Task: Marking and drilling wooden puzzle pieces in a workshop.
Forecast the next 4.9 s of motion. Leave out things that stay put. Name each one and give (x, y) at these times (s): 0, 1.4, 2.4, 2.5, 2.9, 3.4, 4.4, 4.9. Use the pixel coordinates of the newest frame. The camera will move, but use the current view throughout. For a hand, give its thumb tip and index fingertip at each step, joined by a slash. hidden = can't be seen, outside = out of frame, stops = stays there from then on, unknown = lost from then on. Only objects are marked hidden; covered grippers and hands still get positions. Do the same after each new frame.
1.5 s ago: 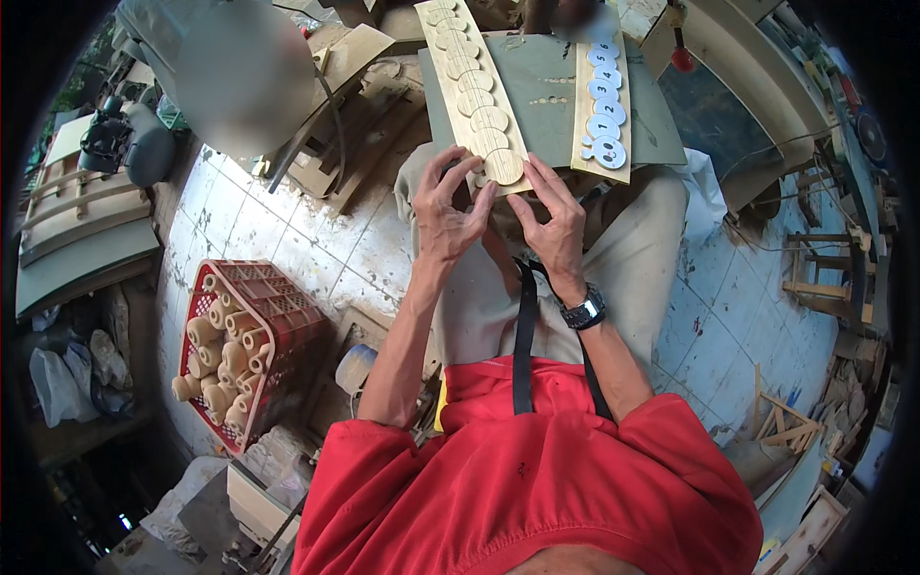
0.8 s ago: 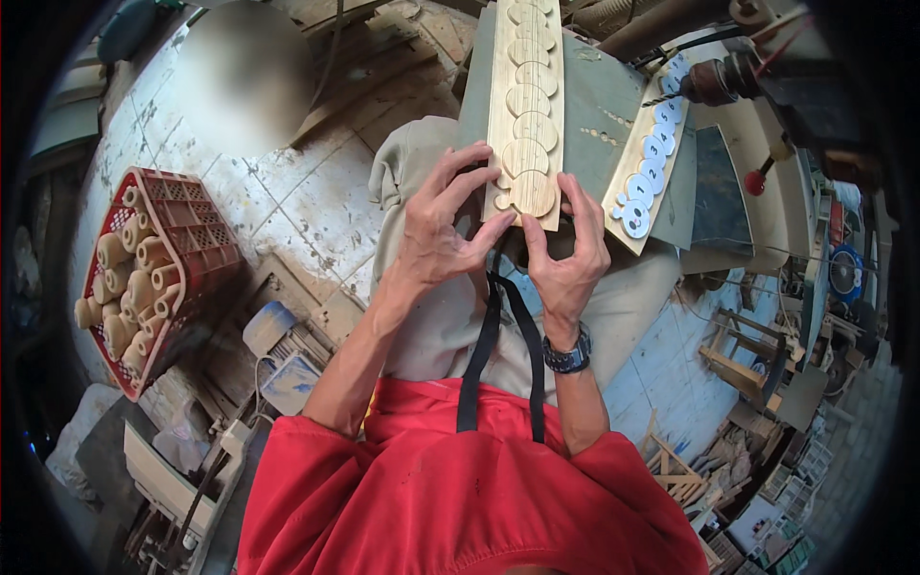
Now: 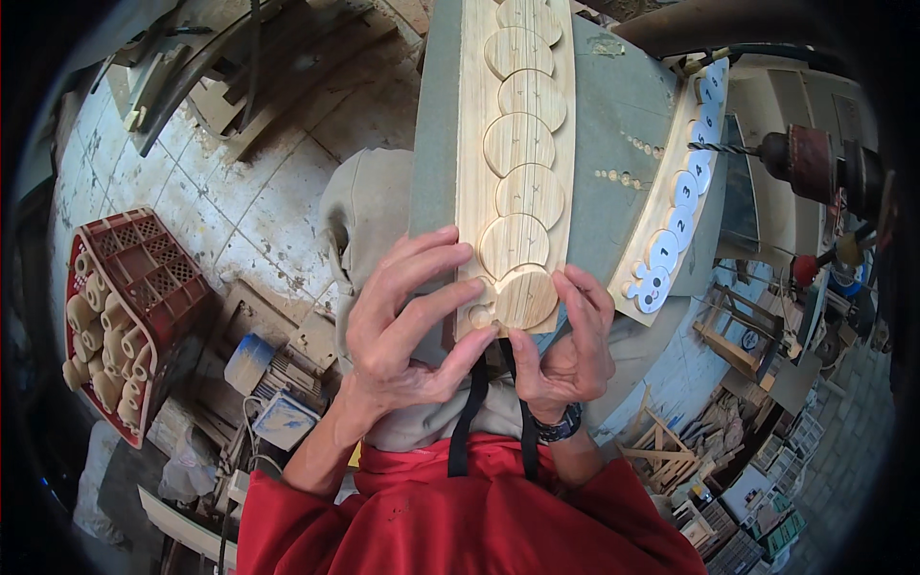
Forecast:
left hand: (483, 324)/(476, 284) (465, 275)/(467, 241) (464, 267)/(461, 231) (462, 263)/(460, 231) (454, 263)/(449, 226) (458, 265)/(452, 227) (452, 270)/(450, 234) (455, 276)/(451, 238)
right hand: (511, 320)/(570, 282) (508, 291)/(561, 256) (542, 321)/(567, 305) (547, 325)/(568, 314) (664, 309)/(681, 293) (656, 303)/(676, 286) (622, 274)/(669, 260) (623, 276)/(666, 262)

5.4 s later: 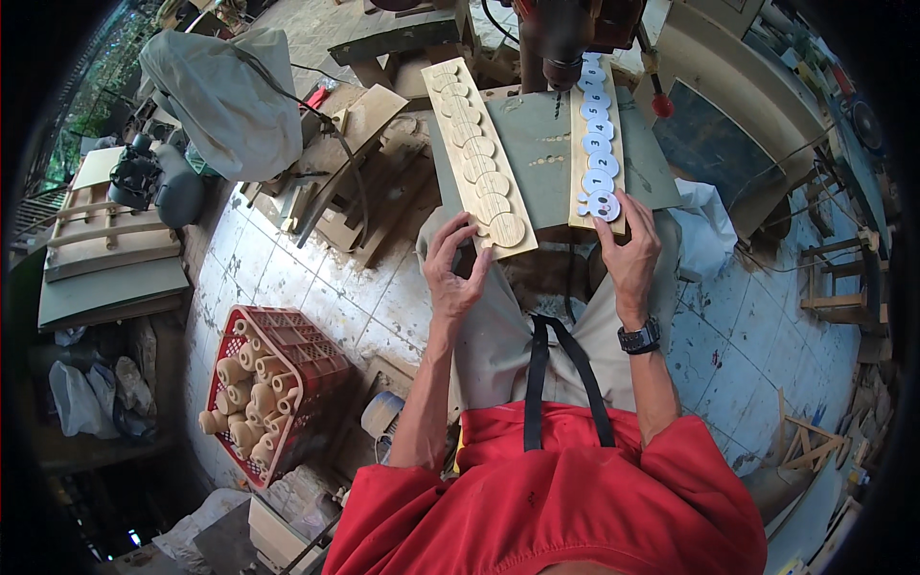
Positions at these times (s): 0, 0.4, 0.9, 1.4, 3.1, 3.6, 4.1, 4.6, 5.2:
wooden caterpillar head piece with printed face: (602, 206) (602, 206) (602, 206) (604, 206) (508, 228) (506, 226) (509, 220) (503, 286) (371, 300)
plain wooden caterpillar head piece: (505, 230) (505, 230) (505, 230) (505, 230) (505, 230) (505, 230) (503, 228) (486, 272) (370, 317)
left hand: (485, 252)/(475, 228) (486, 251)/(475, 229) (487, 252)/(476, 229) (487, 250)/(473, 227) (492, 264)/(481, 232) (495, 261)/(483, 234) (492, 258)/(483, 229) (465, 292)/(473, 265) (381, 326)/(371, 293)

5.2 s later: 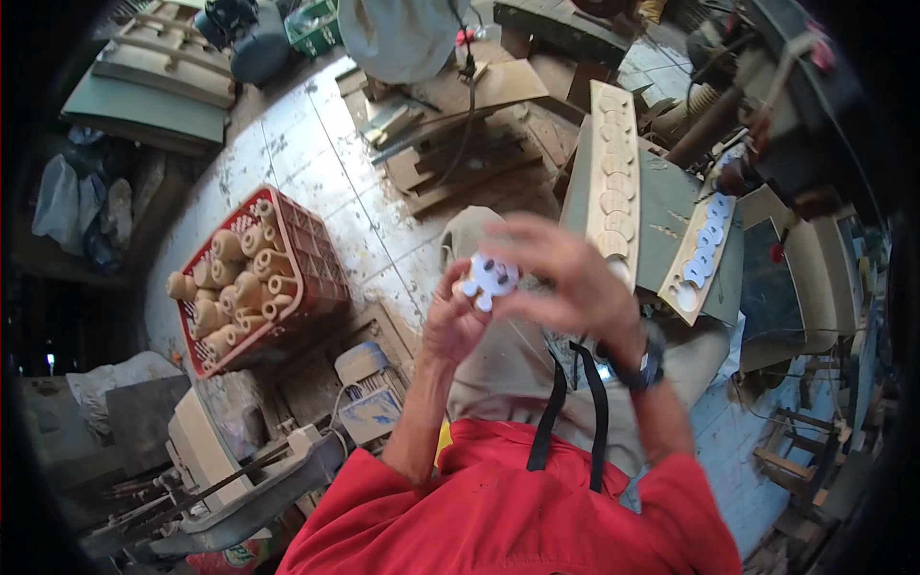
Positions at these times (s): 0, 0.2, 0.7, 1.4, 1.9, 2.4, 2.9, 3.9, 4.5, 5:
wooden caterpillar head piece with printed face: (492, 276) (489, 247) (500, 235) (616, 389) (648, 414) (637, 345) (633, 352) (651, 409) (658, 400) (637, 392)
plain wooden caterpillar head piece: (466, 287) (473, 258) (489, 242) (599, 376) (634, 405) (625, 358) (620, 366) (649, 387) (658, 378) (642, 372)
gray ballpoint pen: hidden hidden hidden (724, 371) (676, 432) (668, 379) (667, 379) (681, 424) (685, 419) (700, 410)
left hand: (462, 300)/(463, 260) (473, 273)/(468, 245) (486, 272)/(476, 240) (578, 420)/(605, 317) (617, 439)/(646, 380) (600, 320)/(633, 333) (602, 330)/(627, 339) (620, 416)/(649, 385) (628, 399)/(642, 359) (625, 393)/(633, 347)
right hand: (506, 293)/(489, 250) (457, 131)/(452, 129) (435, 112)/(429, 108) (699, 354)/(694, 335) (631, 428)/(669, 409) (633, 379)/(652, 349) (632, 378)/(646, 355) (633, 426)/(667, 406) (637, 423)/(674, 401) (639, 427)/(673, 390)

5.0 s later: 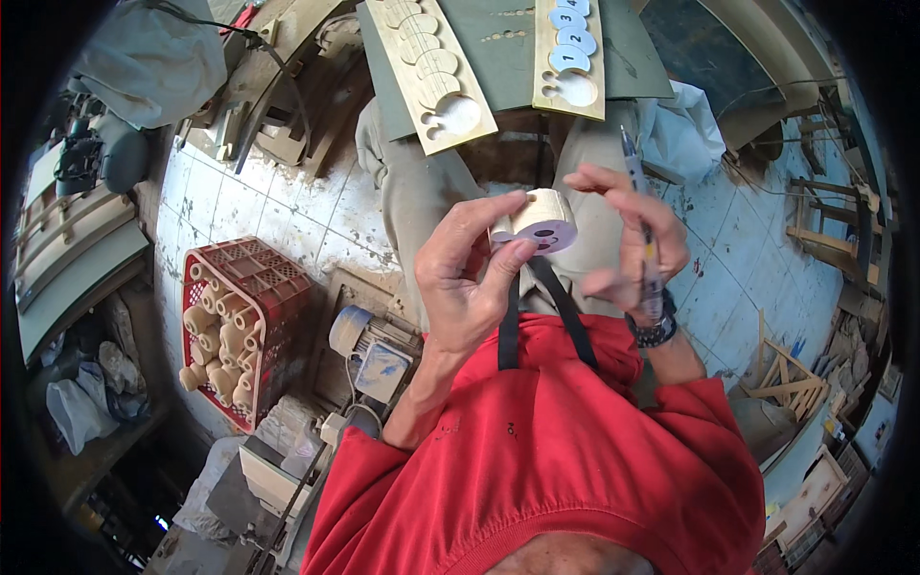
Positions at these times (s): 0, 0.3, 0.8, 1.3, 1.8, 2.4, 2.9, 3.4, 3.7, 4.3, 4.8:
wooden caterpillar head piece with printed face: (543, 233) (511, 217) (536, 234) (527, 229) (502, 185) (506, 192) (521, 191) (555, 205) (571, 211) (580, 226) (575, 226)
plain wooden caterpillar head piece: (540, 204) (540, 208) (535, 200) (528, 194) (533, 187) (526, 165) (502, 166) (540, 187) (557, 192) (573, 210) (572, 214)
gray ballpoint pen: (644, 223) (581, 234) (592, 234) (579, 233) (566, 214) (566, 214) (589, 202) (614, 213) (628, 222) (660, 257) (653, 217)
left hand: (529, 242)/(503, 182) (505, 223)/(501, 183) (523, 242)/(513, 195) (515, 234)/(502, 187) (484, 193)/(486, 160) (494, 196)/(493, 152) (512, 203)/(465, 145) (551, 210)/(524, 172) (563, 221)/(549, 191) (570, 233)/(559, 208) (565, 232)/(558, 208)
right hand: (561, 281)/(583, 212) (529, 248)/(545, 190) (535, 241)/(561, 192) (537, 228)/(552, 183) (512, 225)/(533, 152) (520, 213)/(543, 156) (548, 207)/(551, 158) (571, 203)/(576, 176) (584, 212)/(592, 183) (632, 238)/(628, 213) (600, 216)/(601, 212)

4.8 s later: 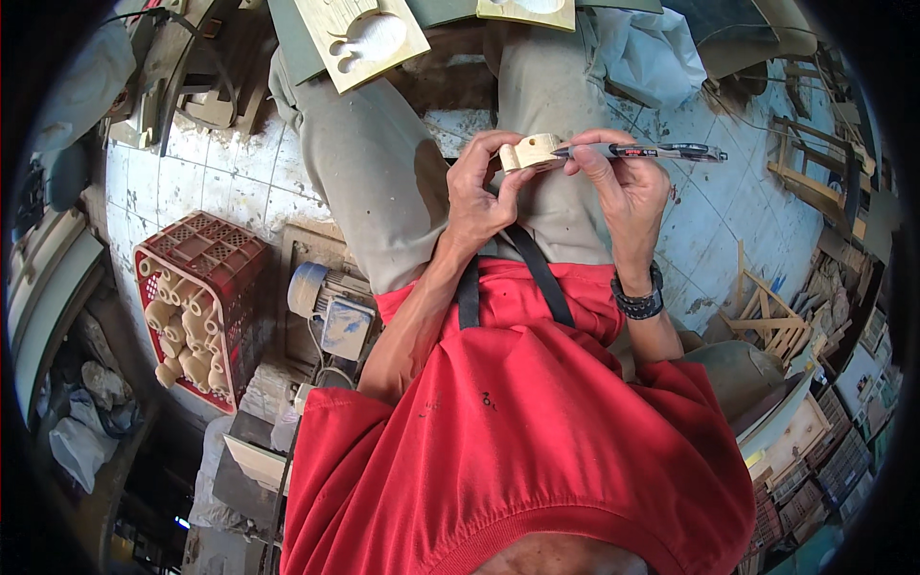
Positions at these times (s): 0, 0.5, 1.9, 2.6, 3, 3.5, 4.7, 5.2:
gray ballpoint pen: (640, 151) (636, 149) (618, 127) (605, 237) stops
right hand: (572, 148)/(571, 143) (564, 143)/(568, 136) (559, 137)/(563, 134) (564, 193)/(573, 182) stops

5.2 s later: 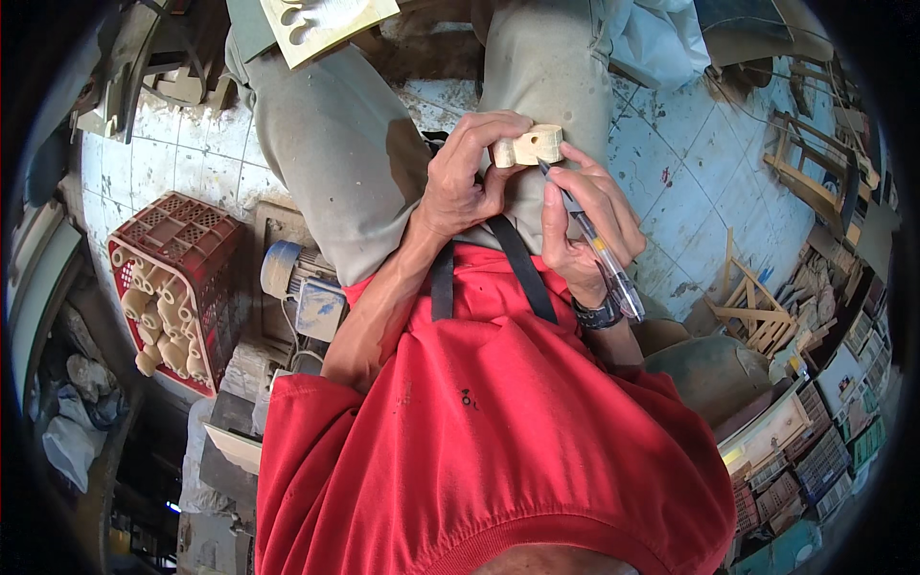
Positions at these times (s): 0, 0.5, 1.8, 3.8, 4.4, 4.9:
wooden caterpillar head piece with printed face: (533, 154) (532, 154) (532, 153) (516, 106) (492, 114) (493, 162)
plain wooden caterpillar head piece: (534, 137) (534, 137) (533, 136) (514, 132) (491, 140) (494, 176)
gray ballpoint pen: (591, 237) (594, 238) (589, 237) (738, 574) (609, 227) (558, 249)
right hand: (554, 179)/(559, 168) (557, 181)/(561, 170) (551, 180)/(557, 170) outside (575, 179)/(586, 159) (524, 215)/(525, 207)

